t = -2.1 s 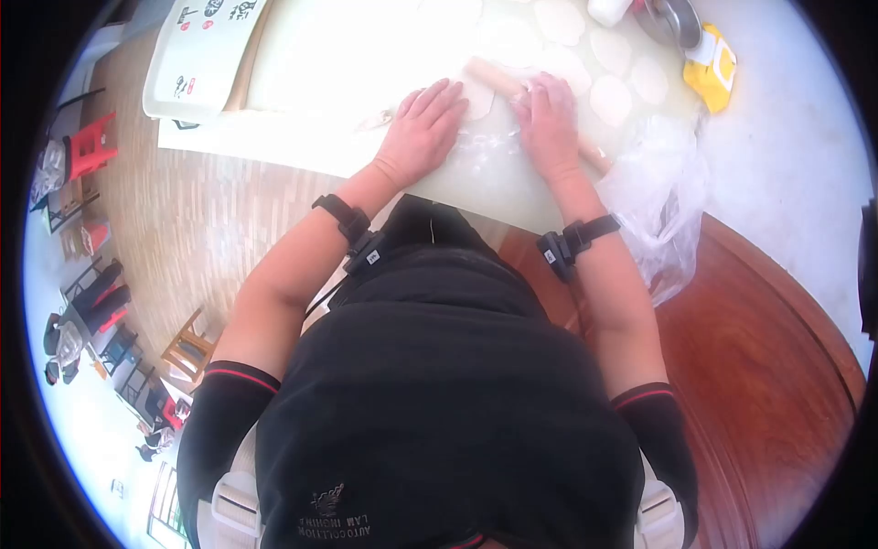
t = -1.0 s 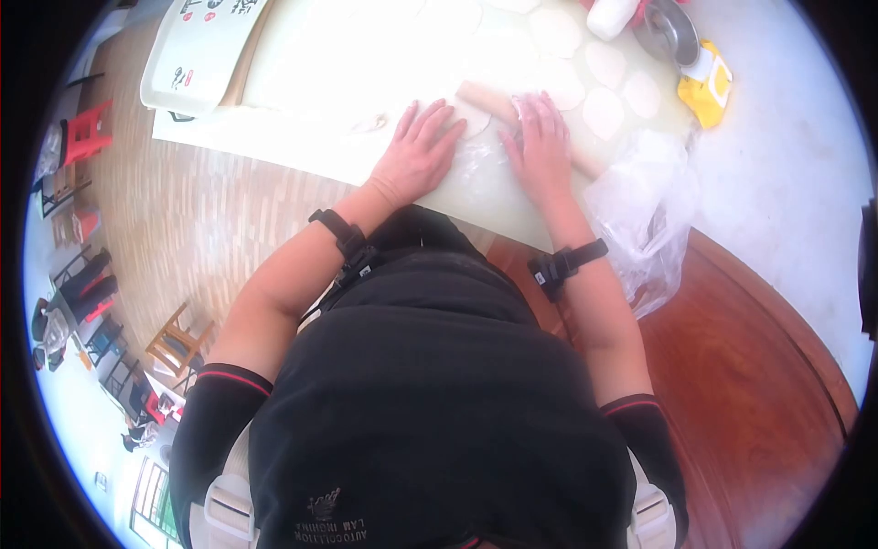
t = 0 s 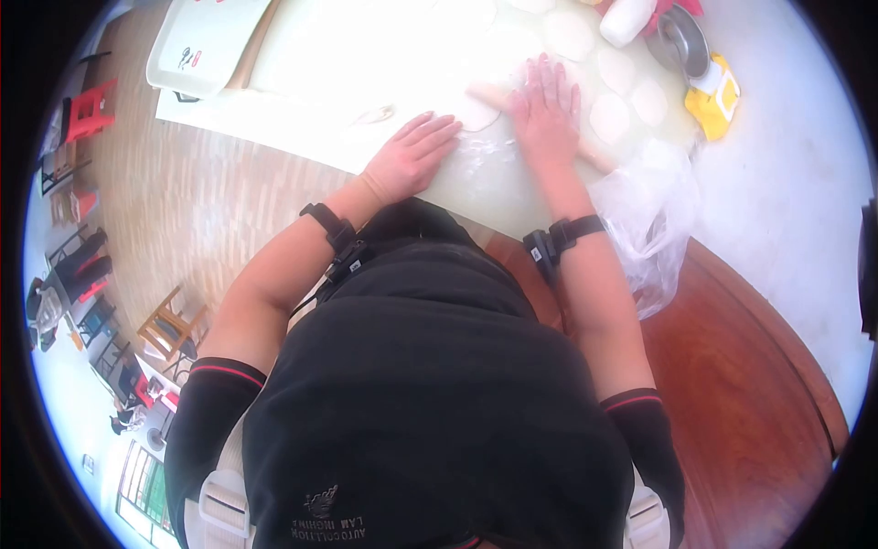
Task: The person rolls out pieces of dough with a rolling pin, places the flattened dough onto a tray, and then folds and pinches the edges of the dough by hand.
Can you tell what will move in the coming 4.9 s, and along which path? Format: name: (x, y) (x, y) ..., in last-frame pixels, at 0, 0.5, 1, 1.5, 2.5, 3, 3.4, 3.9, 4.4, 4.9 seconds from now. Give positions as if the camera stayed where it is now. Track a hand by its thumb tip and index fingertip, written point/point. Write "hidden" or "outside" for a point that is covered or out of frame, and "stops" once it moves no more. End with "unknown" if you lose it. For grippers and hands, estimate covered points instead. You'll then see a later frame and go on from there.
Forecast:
wooden rolling pin: (543, 125) (540, 124) (524, 133) (529, 129) (537, 109) (538, 112) (559, 103) (527, 134) (520, 148) (535, 130)
flat round dough wrapper: (475, 111) (468, 107) (463, 117) (468, 109) (473, 101) (472, 103) (475, 101) (474, 111) (468, 115) (484, 94)
left hand: (433, 154)/(454, 138) (435, 152)/(458, 130) (427, 163)/(455, 140) (430, 163)/(458, 136) (440, 143)/(463, 121) (440, 140)/(463, 120) (442, 137)/(463, 117) (437, 139)/(458, 115) (433, 142)/(455, 116) (447, 124)/(470, 107)
right hand: (510, 96)/(526, 64) (511, 119)/(517, 94) (497, 140)/(501, 110) (487, 122)/(504, 85) (500, 81)/(526, 48) (519, 120)/(529, 92) (549, 113)/(560, 87) (516, 142)/(524, 116) (485, 149)/(506, 110) (513, 136)/(530, 111)

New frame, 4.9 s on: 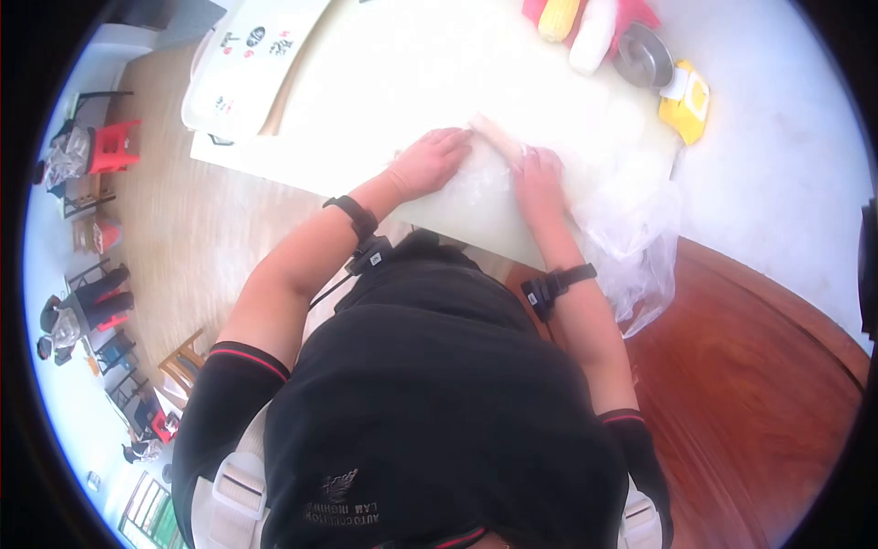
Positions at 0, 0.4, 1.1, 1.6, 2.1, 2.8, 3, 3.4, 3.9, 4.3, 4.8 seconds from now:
wooden rolling pin: (527, 163) (545, 174) (524, 186) (523, 205) (532, 210) (520, 226) (535, 222) (530, 214) (538, 213) (526, 209) (526, 205)
flat round dough wrapper: (479, 136) (490, 136) (483, 146) (485, 148) (494, 167) (484, 177) (494, 174) (491, 168) (499, 166) (482, 170) (479, 171)
left hand: (449, 165)/(467, 148) (467, 150)/(481, 133) (477, 155)/(479, 144) (471, 134)/(485, 123) (492, 162)/(502, 157) (451, 175)/(476, 171) (449, 178)/(474, 172) (448, 176)/(473, 171) (464, 164)/(487, 160) (449, 173)/(472, 161) (439, 178)/(463, 161)
right hand: (508, 171)/(520, 147) (535, 182)/(546, 162) (517, 197)/(532, 177) (511, 211)/(532, 204) (523, 209)/(544, 204) (499, 212)/(516, 195) (525, 181)/(547, 168) (514, 182)/(539, 160) (520, 197)/(542, 187) (499, 197)/(519, 180) (494, 185)/(518, 162)

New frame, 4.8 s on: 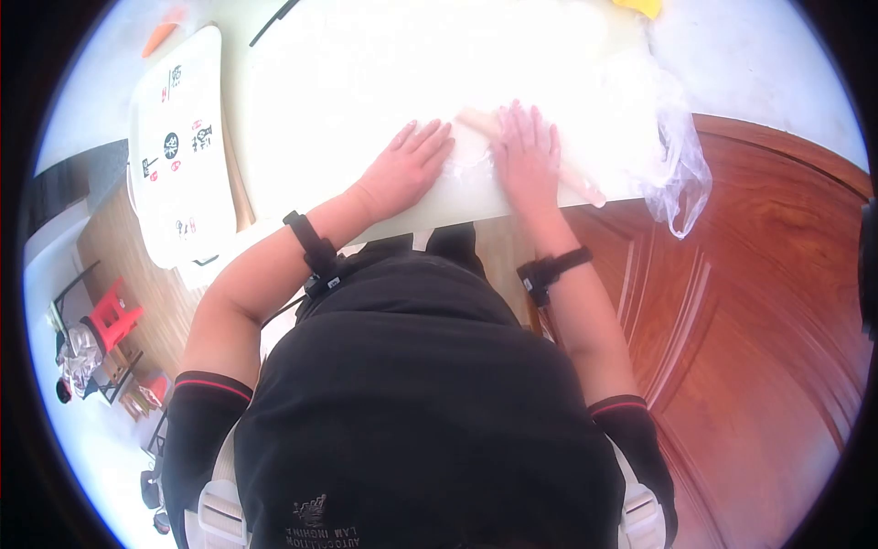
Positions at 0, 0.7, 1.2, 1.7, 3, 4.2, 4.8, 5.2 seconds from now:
wooden rolling pin: (532, 152) (534, 147) (542, 137) (544, 133) (525, 137) (514, 141) (520, 133) (555, 139)
flat round dough wrapper: (468, 143) (468, 144) (468, 129) (470, 126) (459, 132) (456, 136) (450, 123) (463, 116)
left hand: (433, 171)/(448, 142) (444, 169)/(455, 135) (429, 164)/(448, 139) (431, 158)/(449, 135) (416, 162)/(434, 141) (415, 177)/(433, 160) (424, 108)/(439, 98) (451, 114)/(452, 100)
right hand: (489, 149)/(501, 114) (491, 141)/(506, 107) (502, 112)/(523, 79) (511, 101)/(531, 73) (491, 134)/(502, 110) (471, 148)/(487, 108) (507, 142)/(514, 115) (548, 150)/(560, 129)

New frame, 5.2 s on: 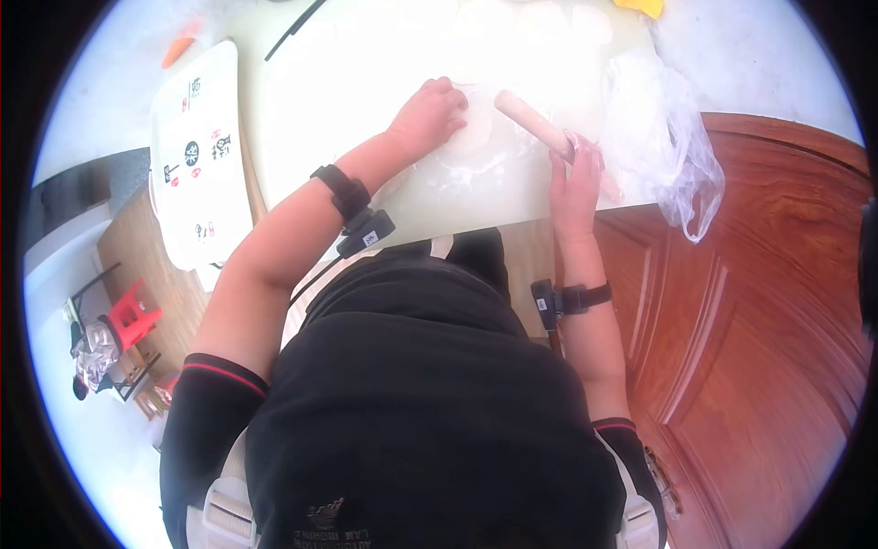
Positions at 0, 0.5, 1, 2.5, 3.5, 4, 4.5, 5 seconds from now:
wooden rolling pin: (561, 144) (557, 144) (534, 152) (531, 142) (525, 139) (567, 130) (575, 130) (575, 130)
left hand: (459, 122)/(459, 109) (468, 119)/(467, 111) (431, 161)/(445, 134) (422, 168)/(441, 141) (422, 168)/(440, 142) (427, 160)/(436, 140) (368, 127)/(370, 115) (270, 170)/(270, 159)
right hand: (555, 156)/(566, 134) (550, 154)/(559, 132) (519, 161)/(525, 135) (506, 144)/(512, 121) (502, 138)/(513, 118) (555, 131)/(565, 112) (494, 125)/(503, 105) (470, 113)/(481, 101)

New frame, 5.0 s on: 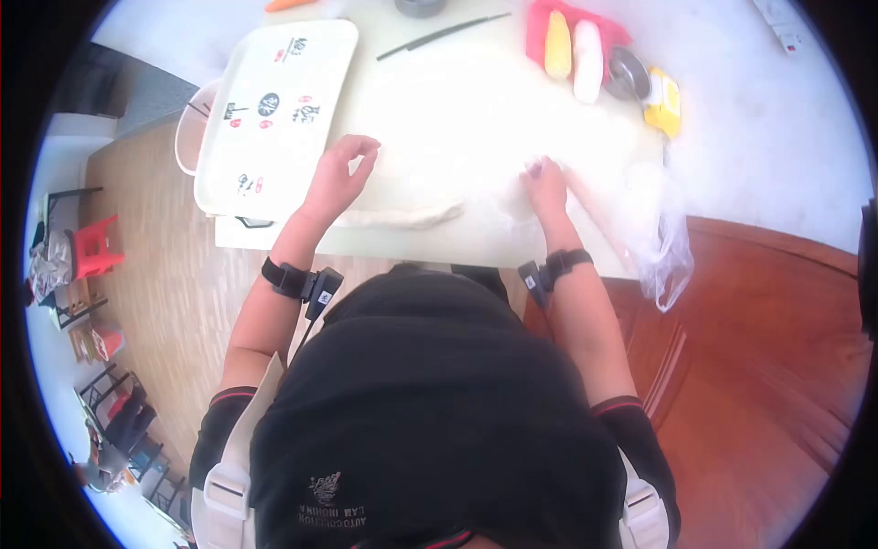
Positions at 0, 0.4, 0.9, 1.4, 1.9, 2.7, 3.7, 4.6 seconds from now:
flat round dough wrapper: (513, 194) (503, 184) (502, 188) (500, 189) (500, 191) (500, 188) (396, 54) (384, 59)
long black tongs: (439, 34) (461, 23) (469, 25) (484, 4) outside (477, 2) stops
left hand: (371, 155)/(374, 145) (410, 58)/(409, 47) (413, 44)/(414, 34) (433, 3)/outside outside (409, 69)/(406, 54) (289, 225)/(289, 209) (280, 223)/(280, 206)
right hand: (523, 176)/(533, 169) (519, 180)/(528, 175) (523, 179)/(523, 175) (522, 180)/(521, 173) (521, 183)/(519, 177) (522, 179)/(518, 173) (395, 42)/(398, 33) (371, 69)/(366, 55)

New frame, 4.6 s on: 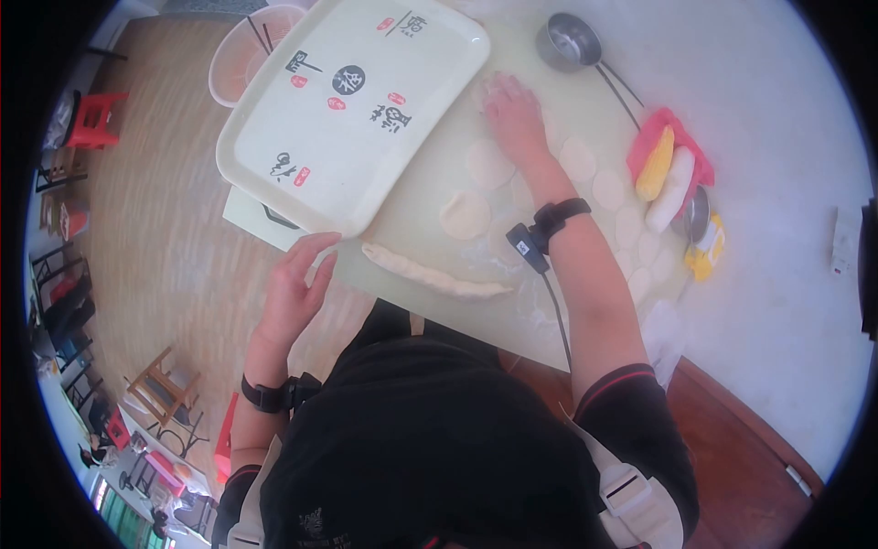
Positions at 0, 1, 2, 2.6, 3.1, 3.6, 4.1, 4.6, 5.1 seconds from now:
long dough log: (434, 277) (434, 277) (434, 277) (434, 277) (434, 277) (434, 277) (452, 266) (454, 273) (455, 274)
left hand: (330, 258)/(335, 237) (328, 264)/(332, 242) (332, 266)/(335, 244) (324, 274)/(328, 249) (343, 259)/(350, 238) (451, 295)/(464, 278) (478, 289)/(483, 273) (482, 295)/(489, 277) (481, 289)/(482, 273)
right hand: (487, 103)/(487, 83) (480, 112)/(489, 111) (475, 116)/(483, 119) (447, 138)/(453, 139) (406, 200)/(407, 194) (536, 318)/(541, 311) (491, 292)/(497, 277) (493, 290)/(496, 272) (496, 295)/(500, 279)

